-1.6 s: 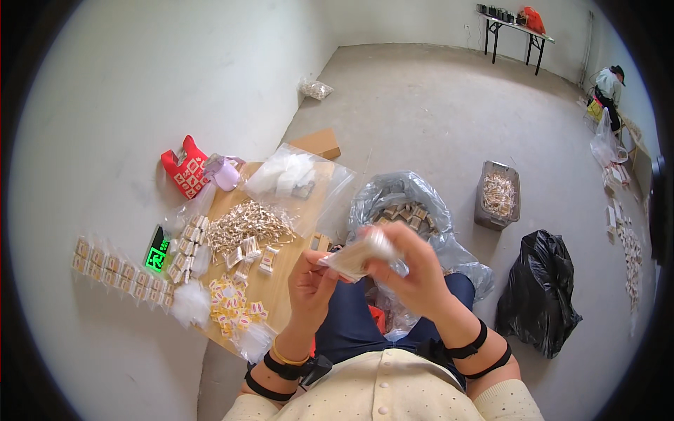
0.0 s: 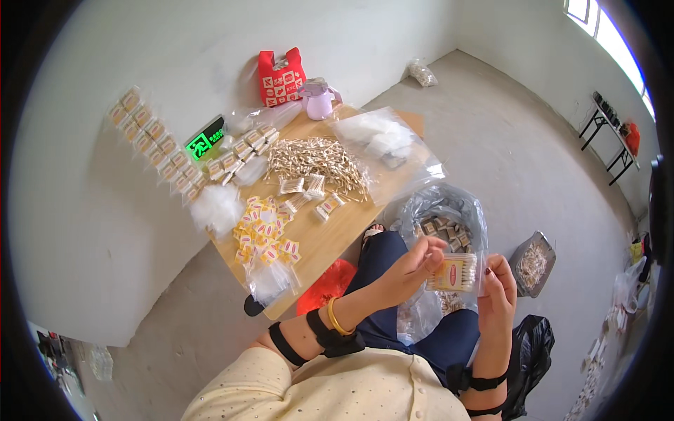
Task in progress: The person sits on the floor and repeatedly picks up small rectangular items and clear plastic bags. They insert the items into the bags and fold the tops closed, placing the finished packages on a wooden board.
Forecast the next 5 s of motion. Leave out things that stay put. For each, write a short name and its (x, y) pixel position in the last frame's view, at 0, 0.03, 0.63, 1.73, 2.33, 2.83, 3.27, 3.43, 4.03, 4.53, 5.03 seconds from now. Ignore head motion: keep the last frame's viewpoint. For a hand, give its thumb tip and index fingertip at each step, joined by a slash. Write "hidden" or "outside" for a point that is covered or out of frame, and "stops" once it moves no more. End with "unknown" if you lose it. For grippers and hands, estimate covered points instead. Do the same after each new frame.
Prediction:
cotton swab pack: (453, 272) (453, 271) (459, 250) (444, 242) (435, 239) (333, 236) (305, 229) (308, 227) (370, 237) (455, 261) (448, 270)
small clear plastic bag: (455, 272) (455, 271) (460, 250) (423, 240) (392, 240) (287, 253) (271, 283) (275, 281) hidden hidden hidden
yellow paper label: (451, 274) (451, 273) (457, 251) (443, 243) (435, 240) (338, 236) (306, 235) (301, 246) stops
left hand: (445, 260)/(446, 257) (443, 257)/(448, 262) (448, 228)/(436, 235) (412, 218)/(406, 229) (336, 227)/(336, 239) (270, 255)/(270, 260) (258, 287)/(250, 286) (263, 288)/(247, 278) (279, 254)/(272, 251) (277, 263)/(256, 247) (278, 269)/(265, 257)
right hand: (488, 272)/(484, 273) (487, 270)/(483, 271) (486, 235)/(474, 241) (473, 228)/(453, 233) (457, 222)/(442, 231) (345, 213)/(343, 224) (297, 213)/(304, 213) (304, 207)/(310, 209) (376, 216)/(378, 221) (466, 246)/(460, 254) (462, 256)/(456, 265)

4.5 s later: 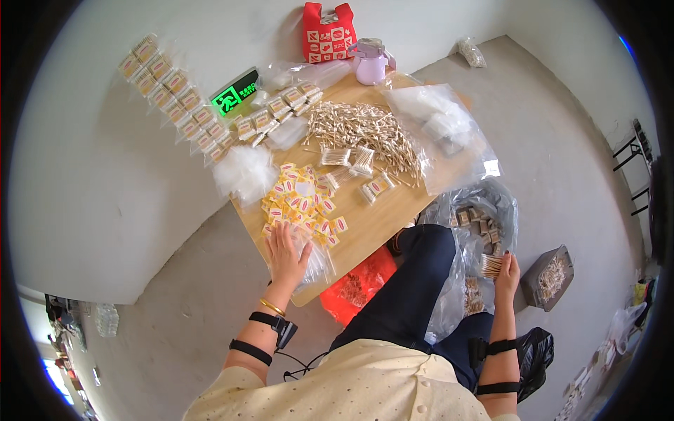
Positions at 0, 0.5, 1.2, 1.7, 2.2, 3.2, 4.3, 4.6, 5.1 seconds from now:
cotton swab pack: (493, 266) (484, 273) (480, 274) (485, 276) (486, 277) (500, 291) hidden hidden hidden
cotton swab pack: (377, 187) (377, 187) (377, 187) (377, 187) (377, 187) (377, 187) (369, 184) (387, 190) (469, 259)
left hand: (308, 243)/(286, 223) (310, 251)/(296, 235) (341, 236)/(323, 210) (273, 238)/(274, 204) (281, 227)/(269, 198) (316, 258)/(302, 233) (363, 191)/(354, 178) (386, 202)/(376, 190) (470, 271)/(473, 247)
right hand: (508, 253)/(499, 260) (500, 261)/(492, 269) (497, 261)/(488, 269) (501, 264)/(491, 270) (503, 263)/(492, 271) (517, 283)/(505, 288) (495, 297)/(489, 298) (491, 287)/(486, 288) (461, 273)/(468, 254)

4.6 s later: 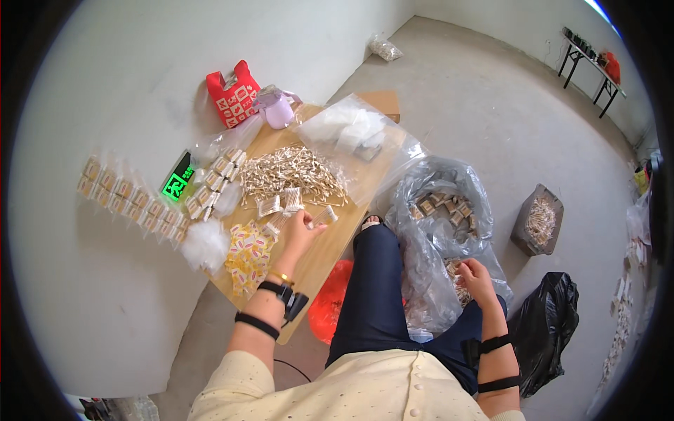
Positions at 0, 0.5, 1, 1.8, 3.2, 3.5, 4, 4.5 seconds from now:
cotton swab pack: (321, 218) (382, 256) (402, 284) (425, 305) (439, 252) (434, 266) (446, 258) (450, 252)
small clear plastic bag: hidden (381, 255) (401, 281) (424, 297) (438, 251) (432, 264) (444, 256) (448, 250)
left hand: (325, 229)/(313, 221) (384, 267)/(378, 244) (401, 287)/(406, 267) (419, 313)/(424, 294) (426, 283)/(414, 274) (417, 276)/(414, 275) (424, 277)/(417, 273) (421, 277)/(419, 271)
right hand: (460, 265)/(456, 267) (384, 270)/(382, 251) (417, 289)/(417, 262) (433, 313)/(439, 299) (425, 283)/(435, 279) (423, 290)/(434, 285) (425, 290)/(436, 285) (430, 289)/(441, 286)

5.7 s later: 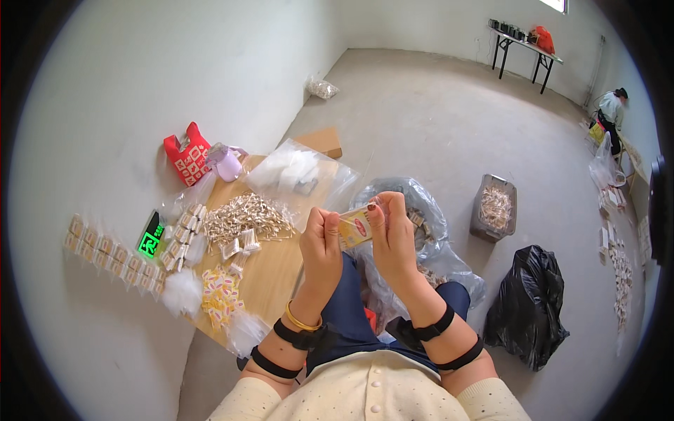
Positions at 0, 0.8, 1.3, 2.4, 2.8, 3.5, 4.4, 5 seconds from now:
cotton swab pack: (355, 227) (365, 226) (376, 227) (389, 228) (393, 234) (269, 275) (387, 231) (452, 262)
small clear plastic bag: (353, 227) (357, 225) (363, 227) (367, 224) (292, 264) (246, 330) hidden hidden
yellow paper label: (356, 227) (369, 226) (380, 227) (390, 228) (394, 234) (268, 276) hidden hidden
left hand: (330, 212)/(334, 226) (335, 200)/(336, 222) (349, 206)/(344, 228) (346, 207)/(348, 223) (271, 250)/(272, 259) (225, 333)/(225, 329) (269, 289)/(246, 275) (250, 262)/(241, 258)
right hand: (373, 206)/(379, 203) (393, 199)/(378, 214) (408, 203)/(390, 214) (415, 205)/(401, 217) (413, 211)/(403, 223) (265, 256)/(273, 260) (392, 217)/(389, 225) (459, 252)/(454, 259)

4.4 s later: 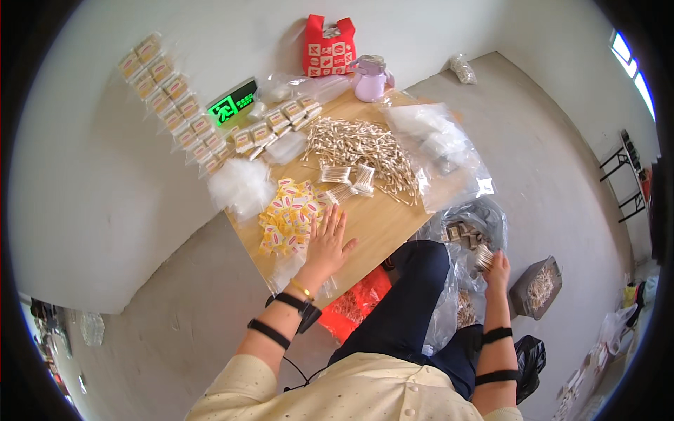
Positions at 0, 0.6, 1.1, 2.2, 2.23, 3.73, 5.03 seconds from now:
cotton swab pack: (484, 258) (503, 317) hidden hidden hidden hidden hidden
cotton swab pack: (336, 195) (326, 189) (306, 184) (517, 267) (520, 269) (507, 264) (441, 237)
small clear plastic bag: hidden hidden hidden (488, 253) (490, 256) (480, 250) (416, 231)
yellow paper label: hidden hidden hidden hidden hidden (489, 255) (432, 233)
left hand: (355, 244)/(337, 213) (342, 199)/(333, 187) (322, 187)/(323, 179) (485, 274)/(480, 260) (488, 275)/(482, 263) (478, 229)/(471, 250) (404, 209)/(400, 225)
right hand: (497, 249)/(489, 253) (513, 312)/(506, 315) (509, 331)/(510, 336) (485, 278)/(491, 276) (485, 279)/(491, 278) (515, 247)/(512, 245) (453, 215)/(438, 225)

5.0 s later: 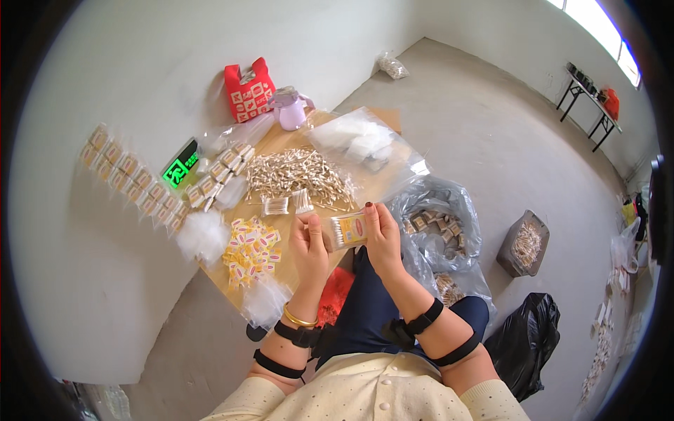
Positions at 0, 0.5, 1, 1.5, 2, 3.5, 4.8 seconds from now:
cotton swab pack: (350, 229) (323, 234) (309, 244) (323, 233) (419, 242) hidden hidden
cotton swab pack: (302, 201) (302, 201) (302, 201) (302, 201) (302, 201) (298, 200) (385, 238)
small clear plastic bag: (339, 232) (312, 238) (281, 255) (255, 252) (271, 297) hidden hidden
yellow paper label: (352, 228) (321, 234) (291, 251) (252, 243) hidden hidden hidden
left hand: (316, 216)/(320, 230) (299, 226)/(295, 239) (264, 247)/(266, 259) (244, 235)/(237, 241) (255, 292)/(235, 284) (310, 208)/(298, 198) (377, 258)/(368, 254)
right hand: (368, 206)/(360, 220) (332, 211)/(333, 222) (313, 222)/(317, 232) (328, 214)/(330, 224) (430, 227)/(426, 236) (471, 291)/(468, 293) (378, 265)/(385, 259)

